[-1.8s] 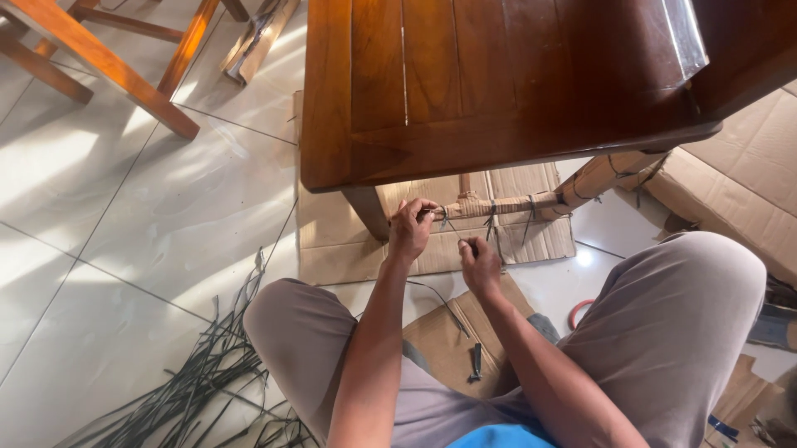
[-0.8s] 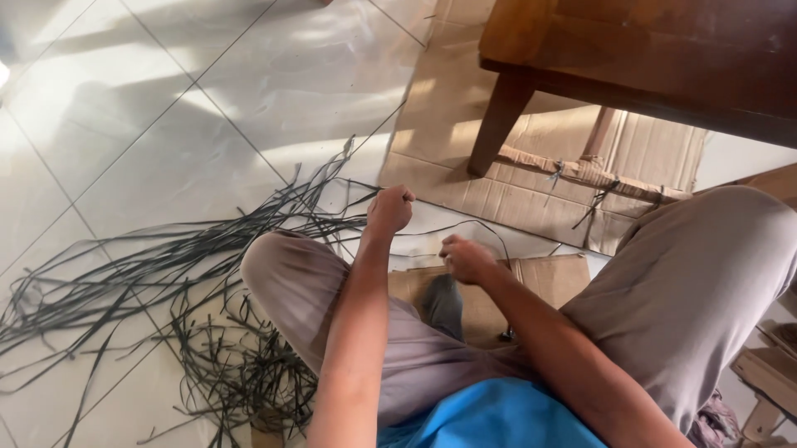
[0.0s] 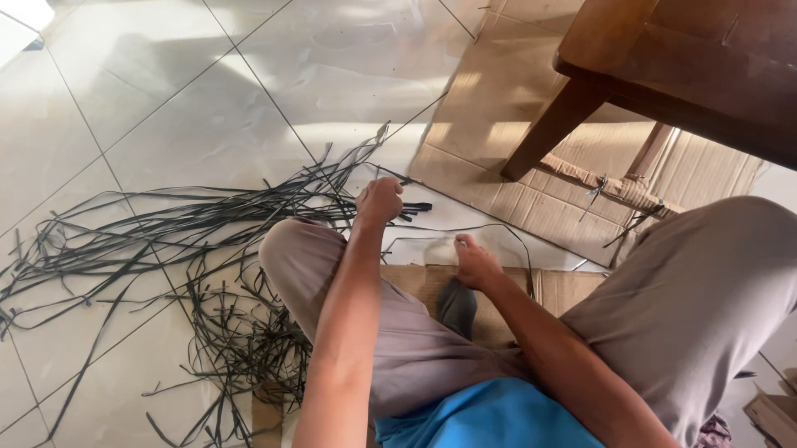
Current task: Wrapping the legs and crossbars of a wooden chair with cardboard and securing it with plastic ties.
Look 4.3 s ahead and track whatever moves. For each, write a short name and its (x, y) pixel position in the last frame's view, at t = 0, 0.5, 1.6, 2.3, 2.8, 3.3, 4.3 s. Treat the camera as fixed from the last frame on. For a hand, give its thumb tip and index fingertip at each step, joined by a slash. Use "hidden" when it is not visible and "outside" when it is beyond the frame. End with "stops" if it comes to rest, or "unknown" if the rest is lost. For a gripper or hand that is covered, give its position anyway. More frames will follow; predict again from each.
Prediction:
short black plastic tie: (401, 184) (451, 207) (450, 219) (446, 226) (441, 229) (445, 226) (457, 227)
left hand: (394, 199)/(404, 194) (431, 217)/(440, 211) (422, 225)/(419, 210) (392, 245)/(373, 241) (415, 260)/(394, 256) (452, 245)/(443, 232) (424, 226)/(403, 227)
right hand: (465, 262)/(457, 244) (472, 226)/(463, 217) (464, 246)/(462, 238) (458, 249)/(455, 241) (459, 252)/(454, 243) (465, 241)/(463, 235) (483, 236)/(477, 234)

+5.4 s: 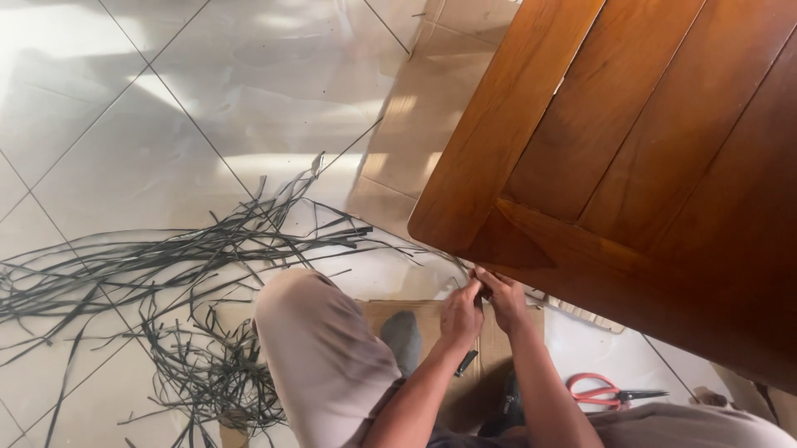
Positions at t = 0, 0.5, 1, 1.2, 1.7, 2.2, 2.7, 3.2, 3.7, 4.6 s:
short black plastic tie: (473, 276) (492, 312) (498, 338) (496, 315) (501, 276) (501, 250) (507, 248) (504, 261) (504, 265) (523, 259)
left hand: (474, 301)/(486, 290) (486, 328)/(492, 319) (479, 346)/(482, 335) (489, 313)/(497, 290) (504, 259)/(517, 247) (500, 242)/(506, 227) (517, 230)/(511, 234) (513, 239)/(504, 245) (515, 255)/(503, 256) (512, 260)/(511, 261)
right hand: (481, 271)/(473, 276) (509, 283)/(508, 275) (527, 305)/(527, 294) (508, 311)/(508, 308) (505, 275)/(501, 271) (505, 246)/(503, 251) (502, 246)/(499, 251) (494, 265)/(494, 265) (498, 295)/(492, 296) (527, 273)/(529, 272)

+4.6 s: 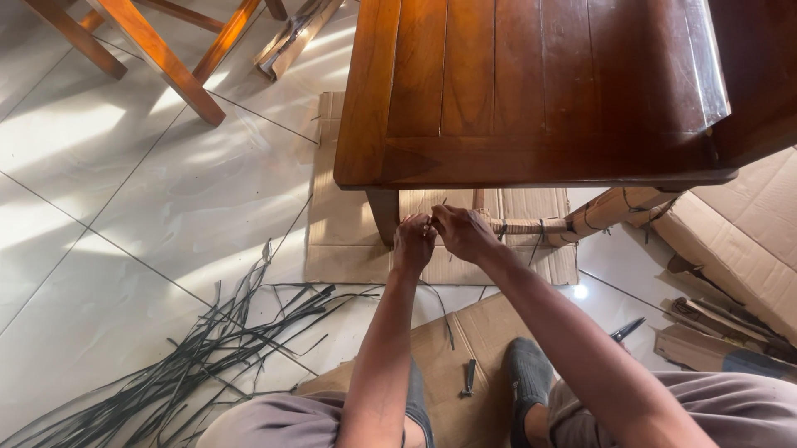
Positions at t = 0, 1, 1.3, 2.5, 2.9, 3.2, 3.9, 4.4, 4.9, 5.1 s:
short black plastic tie: (433, 219) (433, 225) (435, 225) (428, 247) (430, 237) (425, 238) (433, 229) (430, 229) stops
left hand: (432, 229)/(431, 229) (428, 220)/(431, 218) (427, 219)/(430, 218) (430, 230)/(432, 229) (427, 224)/(429, 222) (426, 223)/(423, 222) (433, 230)/(433, 226) (429, 229)/(431, 222) (412, 228)/(413, 226) (410, 229)/(410, 229)
right hand: (435, 223)/(437, 223) (435, 224)/(447, 221) (442, 217)/(455, 206) (424, 261)/(425, 257) (433, 249)/(434, 247) (435, 247)/(441, 244) (432, 231)/(435, 226) (433, 236)/(433, 232) (433, 236)/(436, 234) (434, 244)/(437, 243)

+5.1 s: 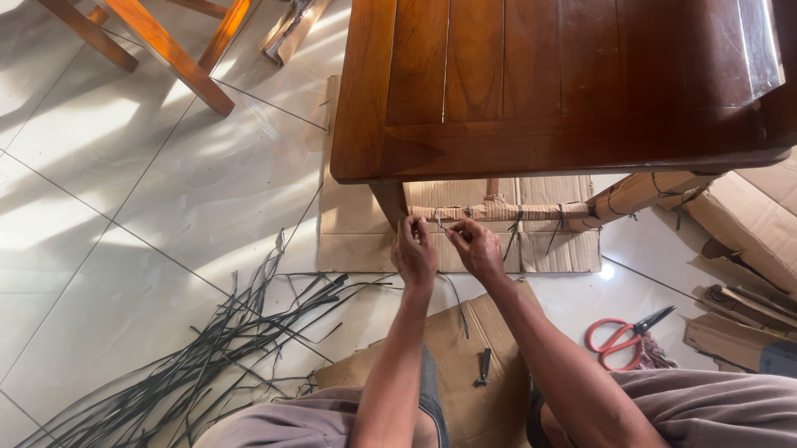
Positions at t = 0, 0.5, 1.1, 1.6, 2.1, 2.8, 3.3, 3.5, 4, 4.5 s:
left hand: (421, 221)/(421, 221) (417, 221)/(416, 225) (419, 220)/(424, 224) (423, 218)/(428, 224) (433, 227)/(424, 203) (429, 220)/(431, 212) stops
right hand: (446, 236)/(450, 233) (448, 238)/(449, 236) (446, 244)/(447, 241) (438, 222)/(435, 213) (438, 224)/(435, 219) (434, 220)/(434, 216) (433, 220)/(440, 211) (432, 218)/(444, 213) (431, 217)/(446, 218) (430, 215)/(439, 213)

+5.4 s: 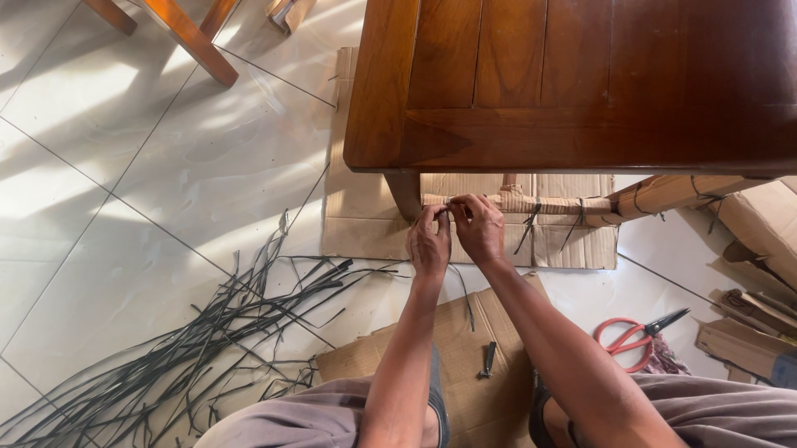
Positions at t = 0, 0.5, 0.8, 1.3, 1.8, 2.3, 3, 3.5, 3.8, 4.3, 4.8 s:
left hand: (445, 210)/(447, 208) (446, 210)/(448, 207) (444, 210)/(447, 207) (445, 210)/(446, 207) (448, 216)/(449, 216) (446, 218)/(447, 216) (433, 217)/(433, 217) (429, 216)/(429, 219) (427, 218)/(431, 220) (425, 217)/(433, 218) (425, 219)/(425, 221)
right hand: (451, 205)/(451, 203) (452, 202)/(459, 197) (451, 202)/(451, 200) (454, 215)/(454, 212) (455, 218)/(454, 215) (453, 220)/(452, 215) (459, 214)/(462, 211) (469, 209)/(476, 209) (475, 207)/(480, 208) (475, 217)/(478, 218) (500, 223)/(503, 225)

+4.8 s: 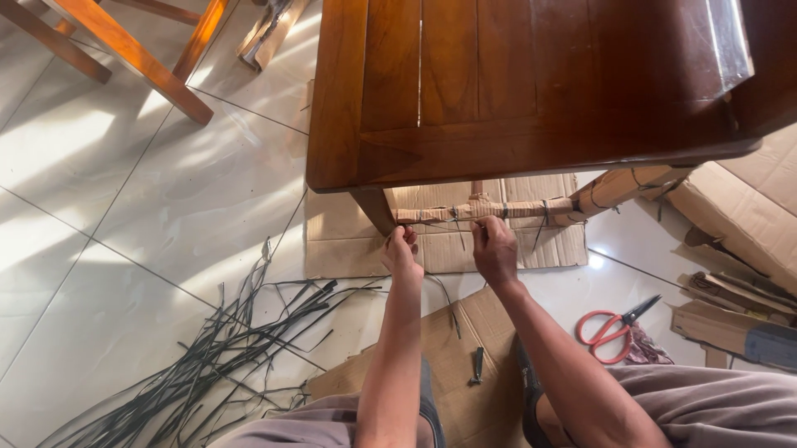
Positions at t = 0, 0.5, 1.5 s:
left hand: (402, 228)/(403, 230) (420, 221)/(427, 232) (420, 232)/(406, 230)
right hand: (472, 224)/(474, 226) (522, 240)/(521, 245) (618, 209)/(612, 208)

